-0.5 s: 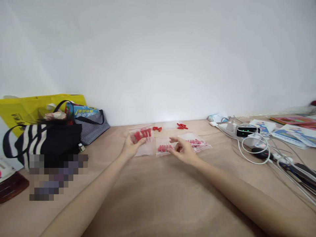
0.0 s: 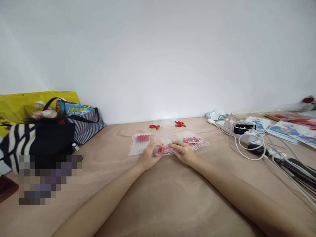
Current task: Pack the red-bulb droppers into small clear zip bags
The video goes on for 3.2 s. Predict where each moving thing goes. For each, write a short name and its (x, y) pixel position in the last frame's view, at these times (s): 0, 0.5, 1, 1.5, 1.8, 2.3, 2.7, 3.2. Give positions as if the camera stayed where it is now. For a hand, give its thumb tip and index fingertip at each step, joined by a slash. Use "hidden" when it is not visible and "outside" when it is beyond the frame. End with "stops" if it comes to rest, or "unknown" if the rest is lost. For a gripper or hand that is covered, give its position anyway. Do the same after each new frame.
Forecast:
left hand: (164, 153)/(163, 148) (160, 159)/(160, 163) (157, 160)/(156, 164) (164, 161)/(166, 159) (165, 159)/(168, 161) (166, 160)/(168, 161) (165, 159)/(166, 159) (159, 158)/(161, 159)
right hand: (175, 150)/(168, 146) (177, 160)/(174, 162) (177, 157)/(176, 160) (174, 158)/(175, 159) (173, 159)/(173, 160) (171, 160)/(170, 160) (172, 158)/(171, 159) (175, 158)/(173, 159)

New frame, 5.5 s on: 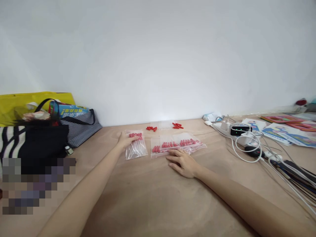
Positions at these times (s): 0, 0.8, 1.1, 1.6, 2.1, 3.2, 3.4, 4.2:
clear zip bag of red-bulb droppers: hidden (150, 170) (149, 174) (149, 174) (149, 174) (149, 169) (155, 159) (160, 151)
right hand: (171, 165)/(166, 159) (170, 148)/(171, 150) (173, 145)/(172, 147) (169, 148)/(169, 149) (170, 145)/(170, 148) (162, 173)/(159, 178) (169, 168)/(164, 172) (173, 155)/(172, 158)

